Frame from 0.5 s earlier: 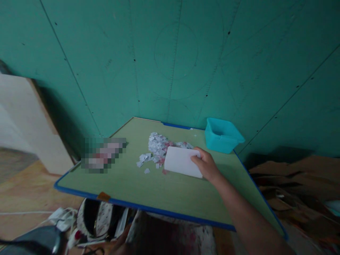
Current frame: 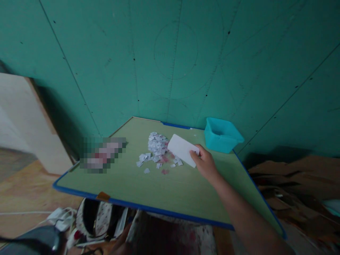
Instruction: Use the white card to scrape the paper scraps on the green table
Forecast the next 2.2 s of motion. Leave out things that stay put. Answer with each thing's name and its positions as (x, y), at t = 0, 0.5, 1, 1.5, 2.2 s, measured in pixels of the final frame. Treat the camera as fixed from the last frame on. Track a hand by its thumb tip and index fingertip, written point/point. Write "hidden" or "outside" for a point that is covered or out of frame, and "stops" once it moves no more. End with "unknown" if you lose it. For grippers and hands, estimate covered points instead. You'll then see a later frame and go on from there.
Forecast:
white card: (183, 150) (199, 139) (187, 162) (187, 167) (191, 163)
right hand: (191, 152)/(189, 150) (207, 142)/(206, 140) (195, 156)/(192, 154) (196, 160)/(192, 156) (198, 156)/(194, 153)

